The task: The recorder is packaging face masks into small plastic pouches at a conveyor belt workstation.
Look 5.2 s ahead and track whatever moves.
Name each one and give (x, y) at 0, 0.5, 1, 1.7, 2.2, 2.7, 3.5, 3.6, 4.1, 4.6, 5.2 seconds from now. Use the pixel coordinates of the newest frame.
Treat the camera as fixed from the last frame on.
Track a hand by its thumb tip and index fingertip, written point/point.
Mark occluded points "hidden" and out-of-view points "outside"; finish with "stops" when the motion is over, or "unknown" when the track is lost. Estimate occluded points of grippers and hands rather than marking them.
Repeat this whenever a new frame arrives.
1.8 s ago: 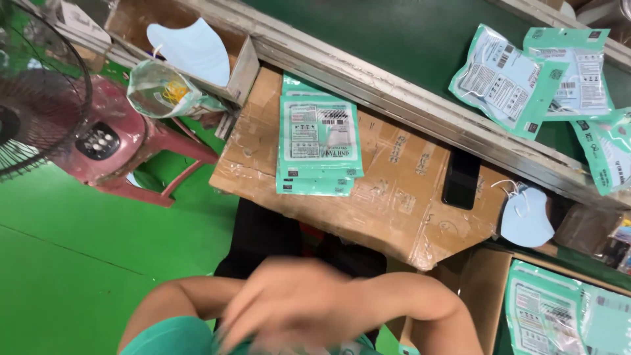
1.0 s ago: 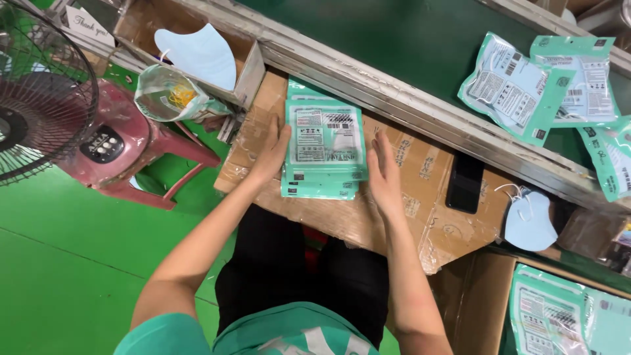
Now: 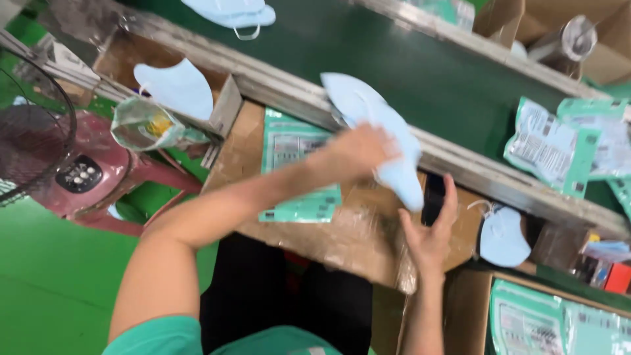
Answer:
green plastic mask pouch: (301, 158) (301, 158) (301, 158) (302, 171) (313, 180) (332, 169) (355, 225) (361, 237) (373, 248) (367, 258) (522, 151)
bunch of blue face masks: (377, 133) (403, 233) (394, 244) (375, 224) (331, 228) (347, 218) (365, 233) (370, 244) (381, 248) (373, 262) hidden
bunch of blue face masks: hidden hidden hidden hidden hidden hidden hidden hidden (248, 40) (248, 40) (322, 52)
left hand: (384, 160)/(395, 153) (384, 262)/(386, 198) (380, 259)/(379, 206) (297, 208)/(305, 199) (315, 202)/(317, 195) (331, 222)/(324, 202) (348, 239)/(363, 215) (358, 246)/(365, 220) (342, 234)/(344, 224) (354, 241)/(354, 237) (334, 88)/(338, 34)
right hand: (403, 212)/(440, 185) (390, 254)/(427, 214) (378, 254)/(421, 222) (393, 223)/(395, 207) (341, 218)/(348, 214) (357, 214)/(375, 201) (379, 244)/(391, 238) (375, 251)/(385, 244) (421, 238)/(424, 236) (402, 244)/(403, 245) (448, 189)/(485, 172)

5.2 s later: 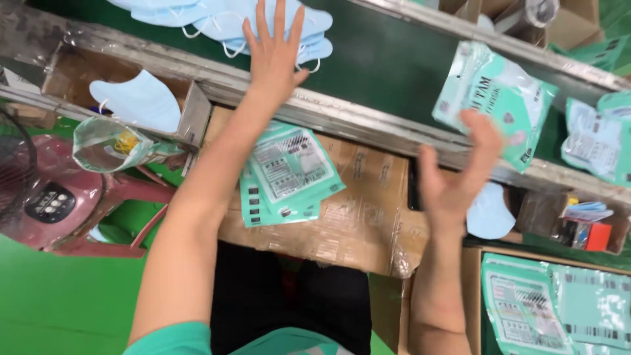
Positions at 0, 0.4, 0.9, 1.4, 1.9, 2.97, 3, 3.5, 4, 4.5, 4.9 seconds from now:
green plastic mask pouch: (294, 168) (294, 168) (294, 168) (294, 168) (293, 157) (289, 166) (290, 164) (326, 164) (317, 167) (344, 217) (310, 217)
bunch of blue face masks: (281, 30) (365, 127) (394, 213) (391, 216) (393, 203) (321, 213) (322, 216) (349, 210) (336, 175) (362, 224) (325, 222)
left hand: (303, 68)/(296, 10) (374, 157)/(388, 144) (380, 241)/(372, 179) (377, 231)/(373, 189) (307, 201)/(312, 185) (302, 197)/(304, 186) (303, 196)/(305, 186) (314, 207)/(300, 185) (326, 217)/(324, 205) (343, 225)/(348, 202) (253, 201)/(259, 193)
right hand: (423, 148)/(454, 122) (400, 182)/(429, 153) (383, 228)/(419, 192) (376, 229)/(408, 195) (407, 208)/(411, 197) (335, 203)/(334, 197) (334, 205)/(336, 199) (358, 200)/(366, 188) (343, 214)/(338, 204) (360, 232)/(368, 217) (383, 218)/(398, 200)

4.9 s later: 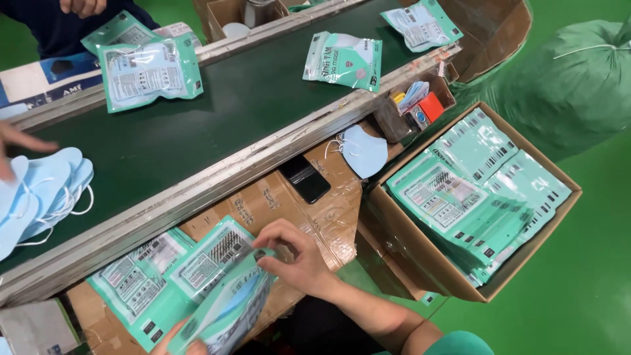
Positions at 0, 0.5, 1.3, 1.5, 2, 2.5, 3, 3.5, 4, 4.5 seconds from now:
green plastic mask pouch: (227, 308) (246, 313) (231, 310) (212, 335) (180, 338) (208, 142) (236, 130) stops
green plastic mask pouch: (215, 260) (215, 260) (215, 260) (215, 260) (215, 260) (217, 274) (143, 276) (145, 272) (152, 275) (112, 300)
stack of green pouches: (146, 284) (146, 284) (146, 284) (146, 284) (146, 284) (146, 284) (162, 293) (164, 288) (165, 292) (127, 315)
bunch of blue face masks: (235, 304) (254, 314) (235, 309) (222, 318) (196, 337) (210, 138) (236, 126) stops
left hand: (188, 330)/(189, 317) (195, 342)/(199, 332) (238, 309)/(232, 306) (245, 320)/(236, 318) (216, 322)/(211, 322) (216, 319)/(188, 310) (118, 313)/(99, 302) (128, 302)/(106, 290) (129, 300)/(100, 300) (102, 301)/(70, 288)
right hand: (262, 264)/(258, 242) (265, 265)/(269, 264) (265, 293)/(262, 286) (262, 316)/(255, 306) (272, 287)/(262, 267) (271, 252)/(267, 238) (212, 255)/(201, 238) (194, 262)/(194, 240) (196, 246)/(199, 224) (231, 228)/(218, 225)

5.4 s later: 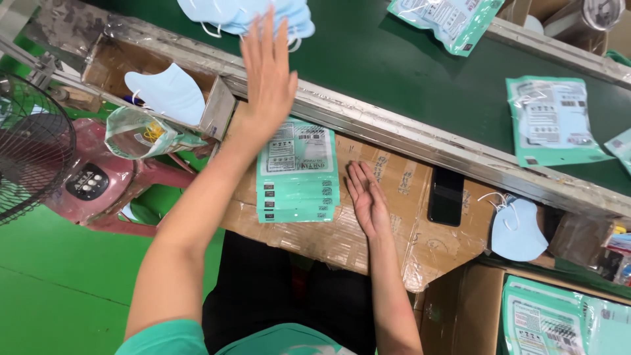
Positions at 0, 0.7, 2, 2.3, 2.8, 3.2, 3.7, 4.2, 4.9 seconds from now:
green plastic mask pouch: (298, 150) (298, 150) (298, 150) (298, 150) (289, 145) (294, 160) (335, 164) (336, 164) (346, 227)
bunch of blue face masks: (276, 16) (420, 238) (391, 230) (396, 224) (337, 191) (328, 209) (347, 221) (351, 185) (343, 227)
left hand: (290, 69)/(289, 24) (413, 254)/(438, 228) (377, 238)/(377, 196) (365, 231)/(368, 197) (293, 176)/(296, 171) (301, 182)/(304, 176) (315, 201)/(305, 178) (345, 215)/(347, 205) (338, 226)/(343, 214)
right hand: (371, 181)/(361, 163) (406, 224)/(427, 194) (377, 242)/(407, 214) (409, 232)/(410, 222) (362, 187)/(365, 171) (338, 196)/(339, 190) (367, 207)/(378, 191) (357, 222)/(350, 216) (392, 234)/(411, 222)

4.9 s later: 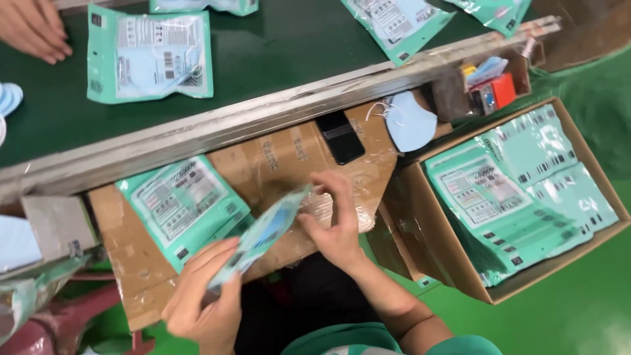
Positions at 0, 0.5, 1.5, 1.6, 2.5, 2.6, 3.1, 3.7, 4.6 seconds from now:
green plastic mask pouch: (261, 237) (278, 255) (258, 255) (260, 239) (406, 3) stops
bunch of blue face masks: (268, 231) (273, 259) (258, 261) (259, 246) (387, 7) stops
left hand: (234, 255)/(228, 244) (243, 251)/(242, 246) (236, 245)/(236, 240) (224, 232)/(226, 226) (357, 274)/(364, 258) (357, 269)/(365, 257) (345, 271)/(354, 266) (350, 272)/(359, 268) (329, 268)/(332, 267)
right hand: (299, 215)/(303, 196) (300, 210)/(304, 211) (330, 220)/(329, 212) (336, 211)/(327, 196) (566, 73)/(559, 81) (568, 68)/(562, 77) (565, 66)/(558, 75) (559, 19)/(564, 18) unknown

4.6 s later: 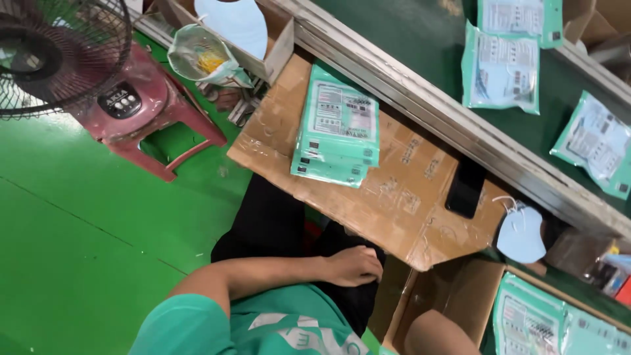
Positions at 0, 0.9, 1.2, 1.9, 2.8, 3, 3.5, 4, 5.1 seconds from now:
green plastic mask pouch: (342, 116) (342, 116) (342, 116) (342, 116) (342, 116) (342, 116) (342, 116) (319, 126) (369, 144)
bunch of blue face masks: hidden outside outside (432, 220) (414, 222) (415, 223) (415, 214) (424, 196) (384, 193)
left hand: (372, 280)/(376, 281) (369, 96)/(374, 76) (364, 12)/outside (383, 221)/(411, 175) (394, 240)/(394, 180) (391, 241)/(397, 181) (392, 222)/(391, 179) (322, 158)/(330, 148) (352, 172)/(347, 146)

